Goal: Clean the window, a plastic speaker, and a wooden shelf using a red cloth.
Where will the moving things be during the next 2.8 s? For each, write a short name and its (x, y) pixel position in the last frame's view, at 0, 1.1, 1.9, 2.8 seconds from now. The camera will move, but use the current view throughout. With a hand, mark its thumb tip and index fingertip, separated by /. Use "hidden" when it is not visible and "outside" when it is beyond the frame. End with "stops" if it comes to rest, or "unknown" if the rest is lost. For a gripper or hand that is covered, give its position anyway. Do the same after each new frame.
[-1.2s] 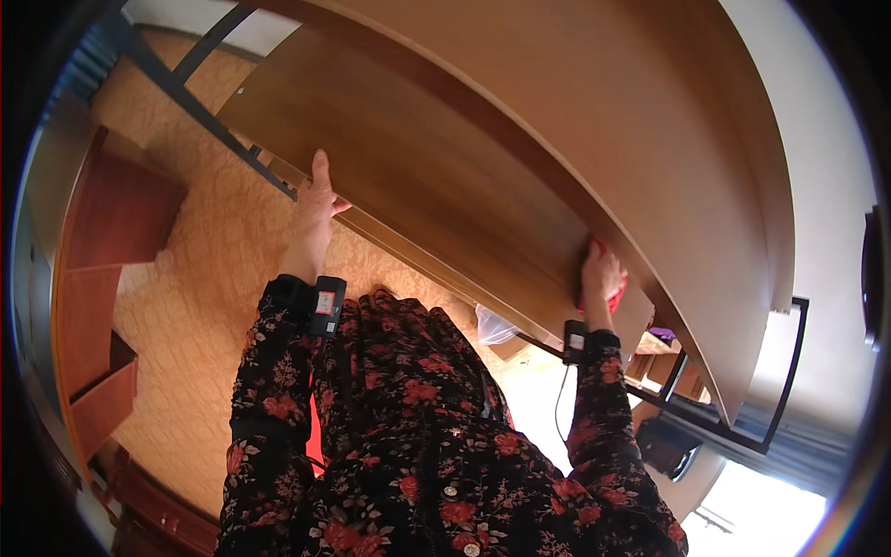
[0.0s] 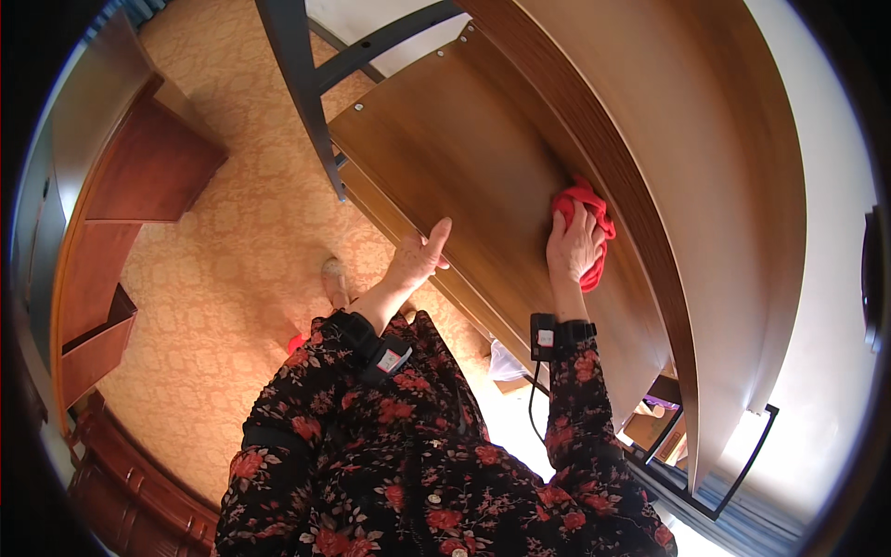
red cloth: (583, 231) (565, 247) (564, 167) (547, 157)
left hand: (449, 223)/(443, 236) (460, 214)/(450, 236) (492, 187)/(472, 224) (486, 259)/(485, 275)
right hand: (556, 216)/(578, 202) (547, 273)/(558, 248) (534, 174)/(553, 154) (513, 163)/(526, 139)

